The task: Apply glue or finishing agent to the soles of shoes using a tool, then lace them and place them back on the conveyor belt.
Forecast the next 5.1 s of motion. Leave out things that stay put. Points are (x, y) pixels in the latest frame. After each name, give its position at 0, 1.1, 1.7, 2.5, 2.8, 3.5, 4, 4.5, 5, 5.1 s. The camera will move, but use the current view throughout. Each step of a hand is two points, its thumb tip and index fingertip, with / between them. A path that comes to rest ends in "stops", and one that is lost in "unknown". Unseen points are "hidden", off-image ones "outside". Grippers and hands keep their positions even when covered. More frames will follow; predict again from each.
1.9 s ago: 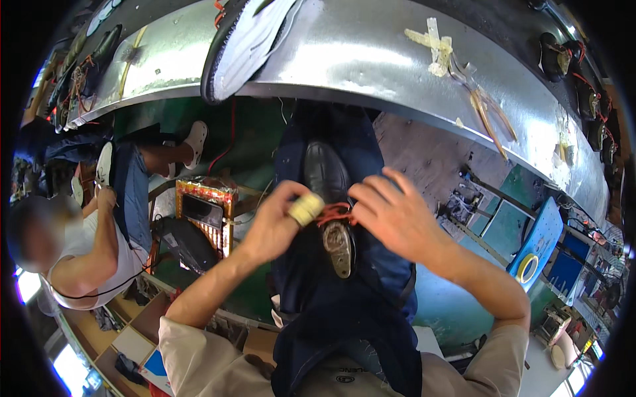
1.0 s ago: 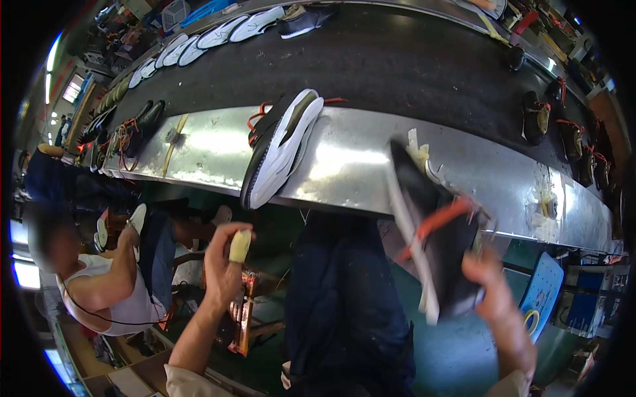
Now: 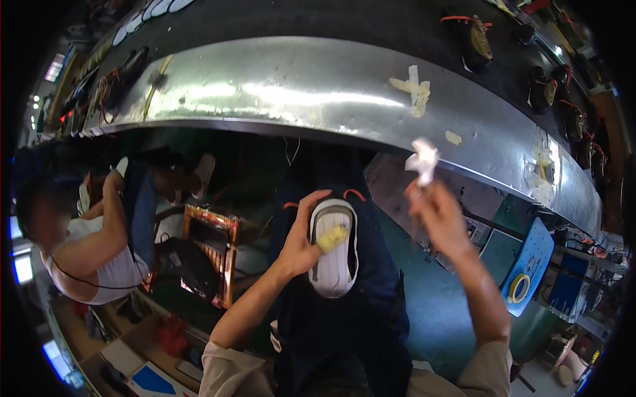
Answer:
metal lasting pliers: (422, 179) (344, 227) (367, 208) (334, 252) (330, 271) (328, 277) (332, 269) (322, 271) (334, 281) (335, 280)
left hand: (341, 237)/(323, 190) (317, 213)/(320, 191) (322, 212)/(329, 185) (321, 237)/(318, 193) (323, 235)/(319, 192) (320, 235)/(314, 195) (312, 257)/(317, 240) (297, 242)/(322, 242) (319, 248)/(326, 254) (320, 251)/(329, 252)
right hand: (412, 191)/(408, 193) (337, 237)/(347, 233) (350, 228)/(360, 224) (365, 255)/(360, 250) (359, 272)/(356, 264) (348, 279)/(349, 275) (347, 283)/(358, 280) (320, 280)/(333, 279) (342, 293)/(356, 282) (343, 292)/(354, 277)

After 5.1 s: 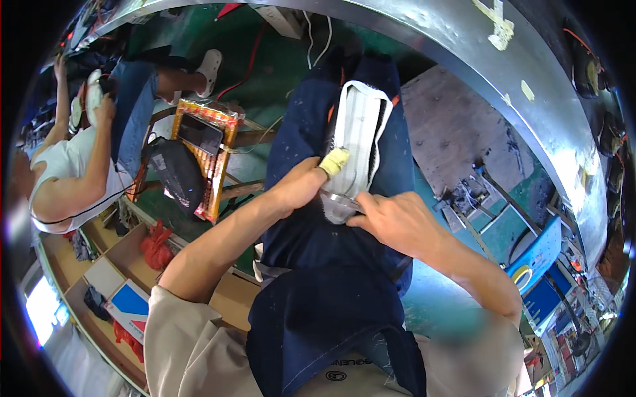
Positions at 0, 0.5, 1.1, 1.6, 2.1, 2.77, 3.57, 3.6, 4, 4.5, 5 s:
black shoe with red laces: (355, 149) (362, 154) (357, 152) (359, 153) (353, 152) (347, 156) (350, 168) (352, 161) (361, 158) stops
metal lasting pliers: (350, 206) (376, 217) (369, 172) (393, 152) (359, 145) (350, 130) (411, 203) (417, 193) (417, 196) (384, 261) (434, 203)
left hand: (333, 165)/(341, 169) (349, 187)/(333, 166) (331, 208)/(320, 166) (307, 156)/(319, 121) (335, 139)/(328, 96) (356, 156)/(331, 93) (325, 134)/(332, 127) (324, 133)/(329, 125) (338, 131)/(340, 116) (343, 125)/(340, 113) (314, 97)/(341, 94)
right hand: (352, 222)/(369, 207) (372, 219)/(376, 237) (370, 188)/(384, 180) (388, 172)/(400, 168) (353, 160)/(368, 162) (359, 142)/(375, 139) (388, 221)/(391, 204) (396, 216)/(395, 204) (421, 216)/(434, 202) (388, 276)/(407, 270) (427, 209)/(420, 196)

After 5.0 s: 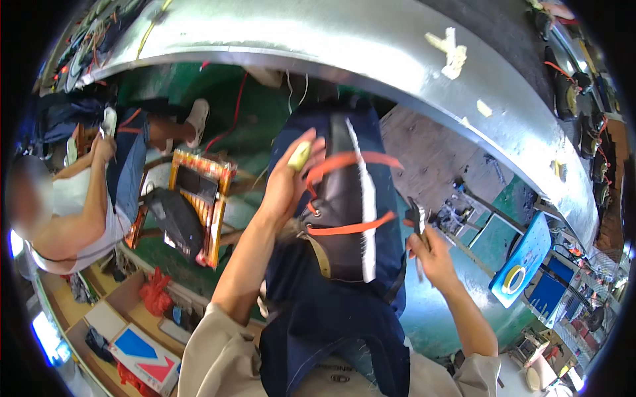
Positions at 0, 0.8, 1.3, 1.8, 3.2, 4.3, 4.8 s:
metal lasting pliers: (418, 228) (372, 203) (358, 211) (375, 185) (380, 242) (359, 193) (358, 191)
left hand: (300, 147)/(323, 141) (326, 192)/(323, 164) (338, 206)/(325, 166) (330, 206)/(314, 173) (341, 243)/(310, 179) (320, 173)/(328, 166) (317, 180)/(328, 166)
right hand: (412, 235)/(405, 224) (372, 228)/(382, 220) (349, 229)/(365, 224) (371, 205)/(376, 209) (375, 263)/(391, 258) (359, 205)/(357, 219) (361, 211)/(366, 219)

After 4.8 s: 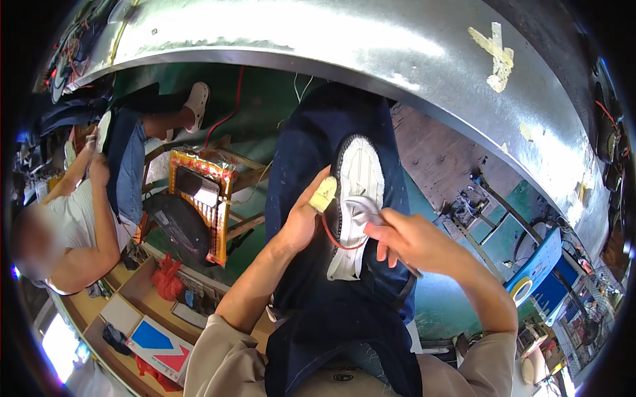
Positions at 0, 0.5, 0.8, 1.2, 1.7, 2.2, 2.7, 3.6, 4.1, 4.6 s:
black shoe with red laces: (355, 205) (350, 203) (353, 205) (354, 205) (356, 205) (355, 204) (348, 201) (350, 185) (360, 195) (346, 198)
metal lasting pliers: (372, 217) (364, 216) (365, 198) (363, 217) (366, 177) (364, 179) (499, 104) (512, 120) stops
left hand: (326, 185)/(338, 165) (323, 184)/(331, 161) (330, 187)/(333, 164) (347, 185)/(347, 167) (350, 201)/(345, 163) (347, 201)/(331, 154) (346, 165)/(342, 141) (378, 214)/(392, 208) (358, 149)/(367, 151) (331, 199)/(331, 199)
right hand: (373, 227)/(378, 231) (361, 226)/(377, 220) (362, 214)/(367, 220) (367, 205)/(358, 224) (372, 186)/(389, 180) (371, 189)/(390, 183) (497, 128)/(505, 118) (479, 205)/(439, 217) (350, 248)/(361, 248) (367, 244)/(372, 240)

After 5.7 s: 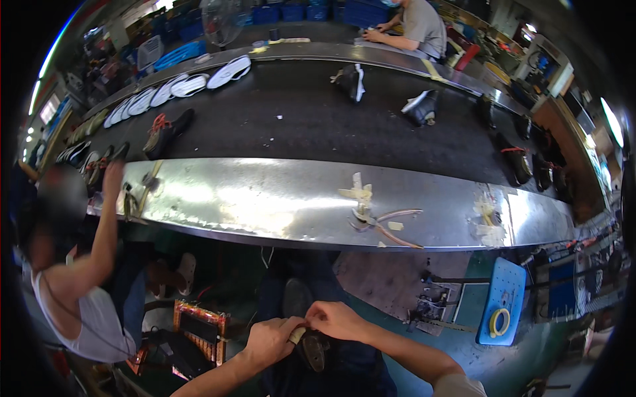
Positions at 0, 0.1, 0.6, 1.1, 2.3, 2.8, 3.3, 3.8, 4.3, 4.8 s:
black shoe with red laces: (303, 323) (304, 320) (303, 322) (303, 326) (481, 146) stops
metal lasting pliers: (378, 223) (378, 223) (378, 223) (378, 223) (378, 223) (378, 223) (378, 223) (378, 223) (378, 223) (368, 255)
black slip-on loafer: (349, 81) (349, 81) (349, 81) (349, 81) (370, 89) (273, 197) (228, 184) (230, 194) stops
black slip-on loafer: (420, 107) (420, 107) (420, 107) (420, 107) (420, 107) (420, 107) (404, 114) (286, 297) (283, 312) (309, 323)
left hand: (299, 335)/(302, 323) (294, 330)/(300, 321) (291, 328)/(286, 321) (285, 300)/(280, 293) (261, 222)/(254, 203) (252, 237)/(222, 210) (239, 216)/(220, 203) (254, 289)/(296, 280) (245, 305)/(285, 292) (303, 302)/(293, 281)
right hand: (307, 319)/(308, 314) (305, 321)/(309, 315) (320, 334)/(318, 328) (320, 361)/(329, 335) (364, 98)/(384, 96) (392, 102)/(410, 104) (415, 138)/(421, 109) (335, 364)/(305, 361) (378, 232)/(379, 211) (358, 271)/(367, 269)

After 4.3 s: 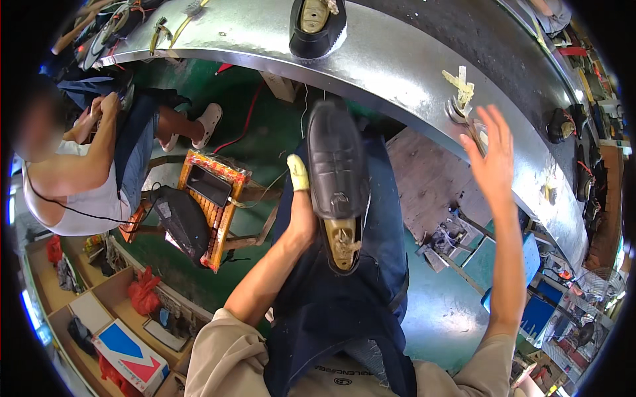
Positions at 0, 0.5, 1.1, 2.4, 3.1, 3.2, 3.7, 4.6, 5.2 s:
metal lasting pliers: (471, 125) (455, 157) (383, 208) (376, 223) (380, 201) (379, 216) (377, 213) (365, 198) (366, 243)
black slip-on loafer: (337, 184) (355, 207) (360, 210) (361, 212) (349, 212) (352, 214) (360, 219) stops
left hand: (287, 163)/(337, 162) (351, 180)/(347, 152) (355, 190)/(352, 164) (350, 183)/(365, 169) (331, 191)/(332, 162) (328, 196)/(334, 161) (335, 206)/(339, 179) (344, 215)/(338, 170) (348, 213)/(339, 168)
right hand: (465, 139)/(475, 119) (434, 169)/(437, 171) (376, 226)/(378, 226) (369, 238)/(376, 237) (377, 217)/(383, 225) (384, 233)/(390, 231) (386, 241)/(388, 234) (370, 216)/(380, 208) (366, 249)/(376, 254)

